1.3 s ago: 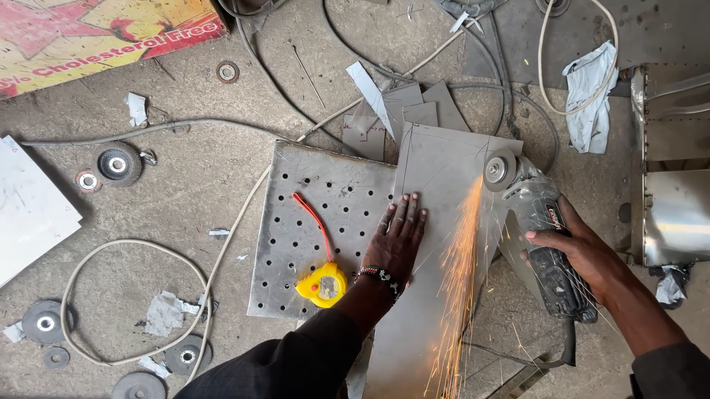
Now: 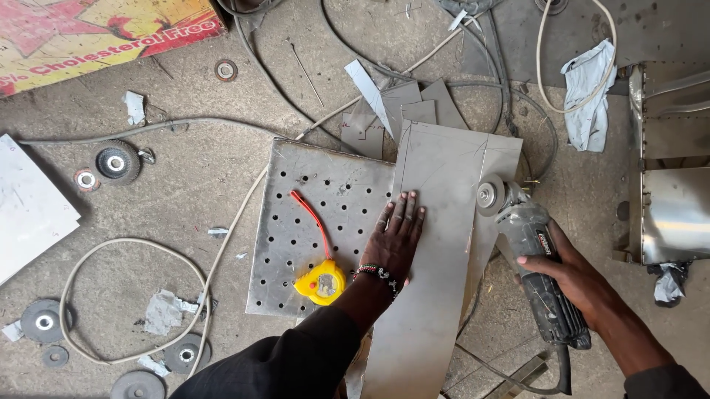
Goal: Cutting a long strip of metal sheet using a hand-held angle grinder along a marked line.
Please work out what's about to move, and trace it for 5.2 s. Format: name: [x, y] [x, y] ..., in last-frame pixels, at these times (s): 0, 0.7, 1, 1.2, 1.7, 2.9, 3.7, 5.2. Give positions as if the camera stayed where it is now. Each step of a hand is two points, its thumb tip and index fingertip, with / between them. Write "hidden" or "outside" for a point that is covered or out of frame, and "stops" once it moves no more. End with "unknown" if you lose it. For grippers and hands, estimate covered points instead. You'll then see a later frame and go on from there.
angle grinder: [535, 260] [533, 255] [539, 238] [539, 231] [537, 240] [543, 208] [533, 237] [540, 210]
right hand: [522, 255]/[545, 213] [521, 249]/[550, 207] [526, 233]/[551, 194] [525, 227]/[559, 191] [522, 234]/[554, 197] [528, 203]/[563, 166] [521, 230]/[546, 195] [528, 205]/[562, 169]

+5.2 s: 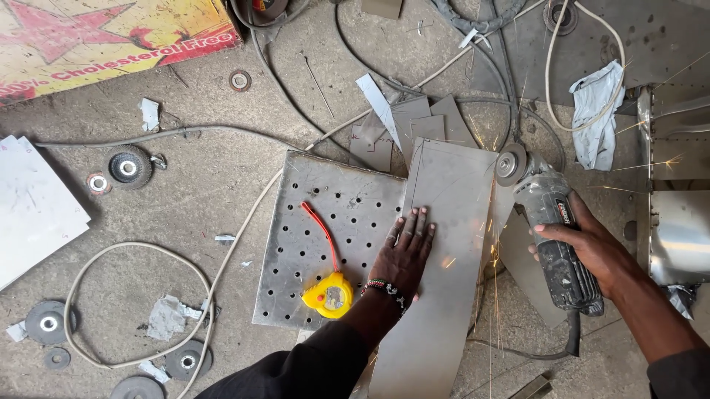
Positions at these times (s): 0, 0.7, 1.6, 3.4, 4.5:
angle grinder: [552, 231] [554, 226] [580, 351] outside [643, 319]
long grey metal sheet: [438, 268] [439, 268] [445, 275] [675, 337] [432, 246]
left hand: [417, 298]/[433, 224] [416, 299]/[433, 226] [425, 292]/[410, 282] [618, 381]/[637, 381] [512, 358]/[529, 346]
right hand: [541, 225]/[574, 191] [537, 220]/[572, 186] [572, 355]/[584, 302] outside [635, 322]/[625, 307]

